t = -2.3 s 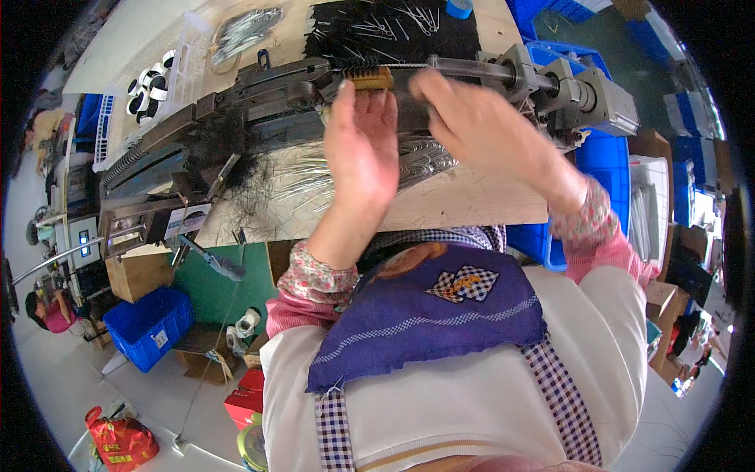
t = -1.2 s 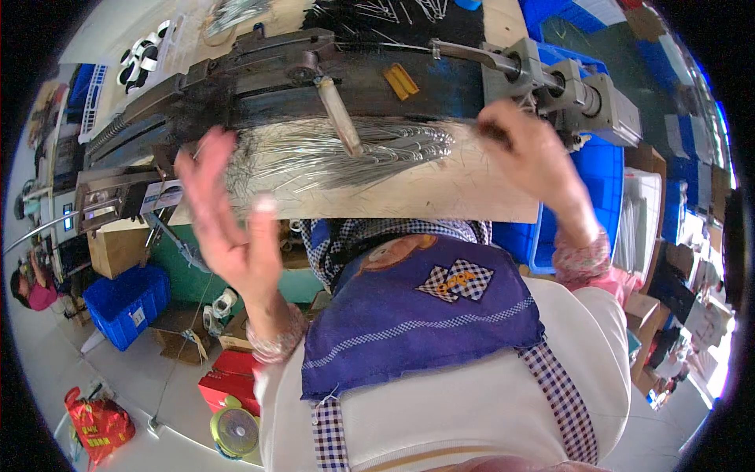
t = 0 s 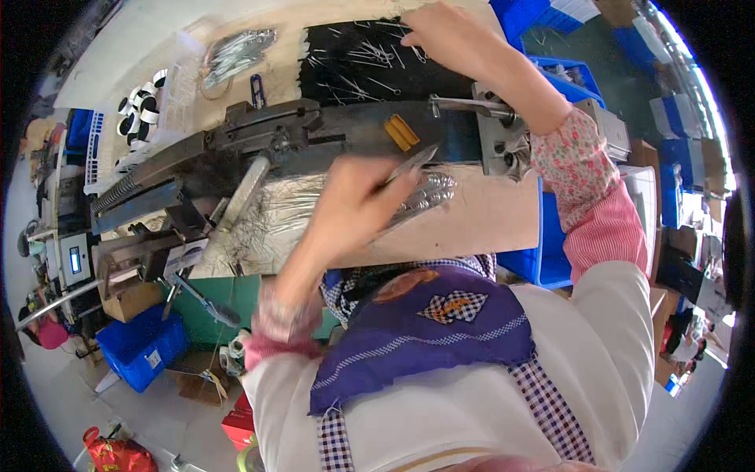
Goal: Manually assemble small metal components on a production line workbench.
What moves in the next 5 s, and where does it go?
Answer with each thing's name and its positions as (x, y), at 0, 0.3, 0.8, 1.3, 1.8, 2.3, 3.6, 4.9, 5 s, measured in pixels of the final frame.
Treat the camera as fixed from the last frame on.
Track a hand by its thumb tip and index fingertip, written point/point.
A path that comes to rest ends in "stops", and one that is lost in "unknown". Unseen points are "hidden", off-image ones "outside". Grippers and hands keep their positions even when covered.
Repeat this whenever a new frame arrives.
yellow bristle holder: (401, 132) (401, 132) (401, 132) (399, 119) (416, 109) (443, 94) (349, 102) (339, 105) (342, 105)
pale metal clamp lever: (245, 189) (245, 189) (254, 177) (335, 174) stops
wire brush stem: (407, 166) (388, 94) (335, 100) (374, 104) stops
left hand: (400, 185)/(397, 188) (363, 119)/(363, 115) (242, 141)/(282, 139) (205, 217)/(231, 214) (437, 128)/(442, 153) (401, 96)/(413, 115) (305, 112)/(378, 88) (283, 118)/(350, 108) (289, 107)/(344, 112)
right hand: (412, 49)/(421, 41) (394, 105)/(389, 88) (338, 106)/(334, 97) (406, 137)/(405, 117) (416, 129)/(426, 117) (451, 84)/(456, 74) (395, 93)/(372, 78) (391, 108)/(373, 89) (392, 111)/(376, 95)

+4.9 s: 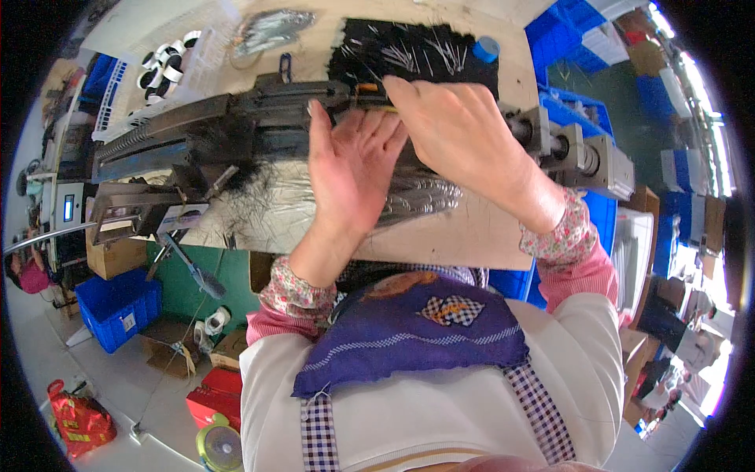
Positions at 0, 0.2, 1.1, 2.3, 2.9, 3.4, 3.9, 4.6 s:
yellow bristle holder: (372, 97) (374, 98) (430, 138) (430, 138) (430, 138) (430, 138) (430, 138) (424, 137)
pale metal clamp lever: (353, 165) (353, 165) (353, 165) (353, 165) (353, 165) (353, 165) (263, 151) (347, 160)
blue-handled lever: (198, 274) (198, 274) (160, 293) (198, 275) stops
small grey metal comb: hidden hidden (480, 188) hidden hidden hidden hidden (417, 157)
wire brush stem: hidden hidden hidden hidden (351, 218) (408, 95) (372, 88) (410, 102)
left hand: (313, 100)/(380, 102) (321, 91)/(374, 105) (173, 297)/(140, 308) (340, 191)/(349, 192) (349, 217)/(358, 223) (373, 108)/(372, 107) (253, 120)/(286, 130) (226, 188)/(257, 193)
right hand: (420, 111)/(406, 89) (419, 114)/(407, 96) (462, 191)/(472, 176) (464, 110)/(472, 105) (442, 65)/(457, 62) (409, 112)/(410, 98) (367, 98)/(368, 87) (421, 155)/(424, 131)

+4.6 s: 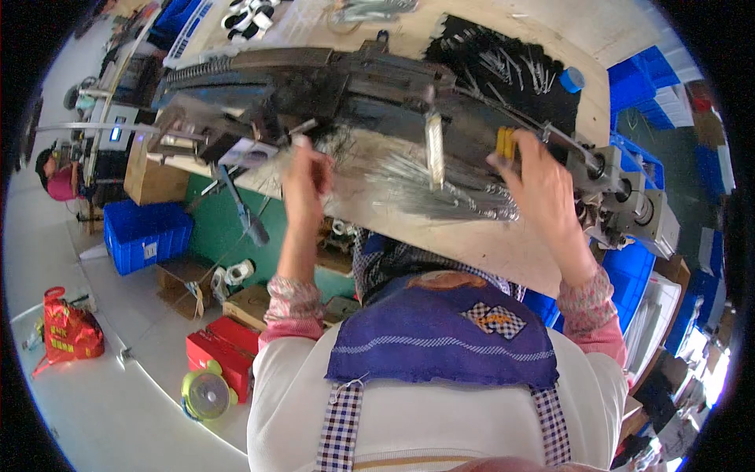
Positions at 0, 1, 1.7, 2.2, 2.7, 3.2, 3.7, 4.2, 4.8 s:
yellow bristle holder: (506, 144) (567, 107) (487, 99) (480, 100) (479, 91) (470, 91) (496, 117) (493, 135) (493, 135)
blue-handled lever: (248, 217) (248, 217) (248, 217) (248, 217) (248, 217) (248, 217) (248, 217) (220, 208) (247, 223)
small grey metal comb: (495, 160) hidden hidden (489, 96) (487, 87) (506, 135) (518, 175) (526, 207) hidden
left hand: (298, 141)/(328, 154) (485, 102)/(491, 122) (455, 80)/(512, 95) (432, 94)/(487, 94) (435, 80)/(489, 87) (422, 86)/(472, 104) (481, 114)/(491, 114) (231, 212)/(193, 200) (487, 257)/(491, 217)
right hand: (500, 160)/(508, 138) (583, 109)/(578, 95) (516, 80)/(504, 59) (513, 108)/(509, 99) (517, 97)/(509, 86) (505, 124)/(509, 108) (506, 207)/(512, 195) (513, 206)/(519, 199) (535, 209)/(534, 194)

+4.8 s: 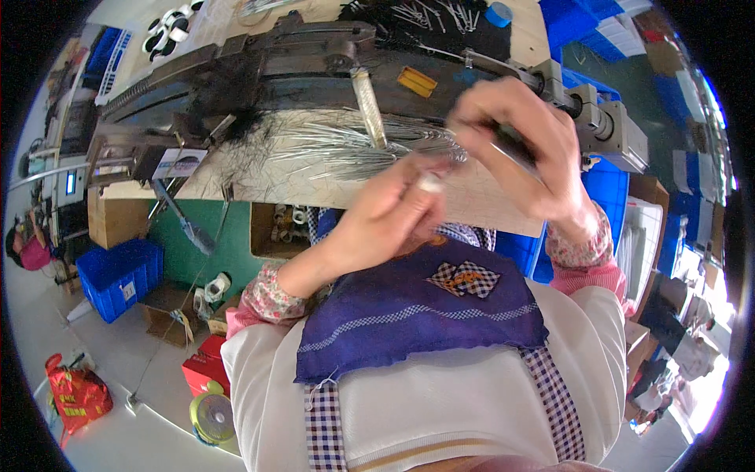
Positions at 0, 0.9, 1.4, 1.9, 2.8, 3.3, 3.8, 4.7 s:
yellow bristle holder: (416, 81) (416, 81) (416, 81) (416, 81) (474, 141) (475, 32) (421, 45) (394, 44)
pale metal clamp lever: (368, 109) (368, 109) (368, 109) (329, 86) (352, 92) stops
wire brush stem: hidden (382, 122) (420, 35) (391, 30) (427, 52) stops
left hand: (431, 200)/(429, 159) (356, 148)/(366, 142) (371, 48)/(379, 38) (345, 57)/(393, 73) (262, 115)/(280, 117) (405, 47)/(415, 64) (410, 45)/(425, 62) (346, 36)/(422, 40)
right hand: (468, 134)/(462, 117) (446, 13)/(452, 5) (416, 47)/(415, 34) (380, 42)/(379, 33) (472, 121)/(488, 118) (503, 31)/(489, 11) (433, 37)/(422, 32) (428, 14)/outside

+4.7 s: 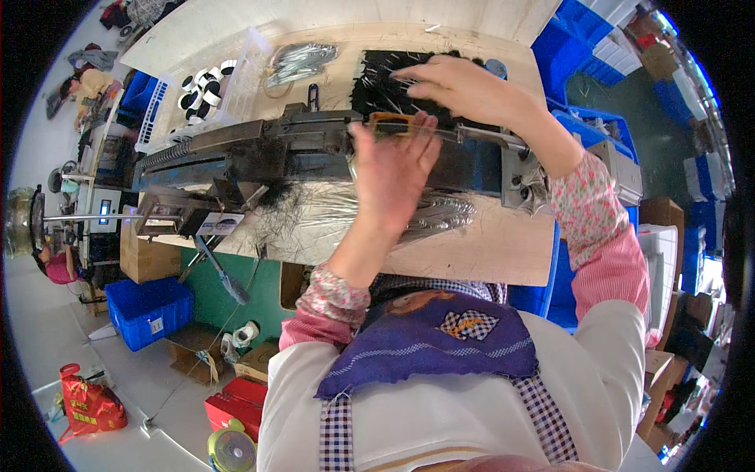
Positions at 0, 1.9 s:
left hand: (349, 123)/(415, 116) (343, 127)/(379, 133)
right hand: (415, 94)/(399, 78) (417, 139)/(417, 119)

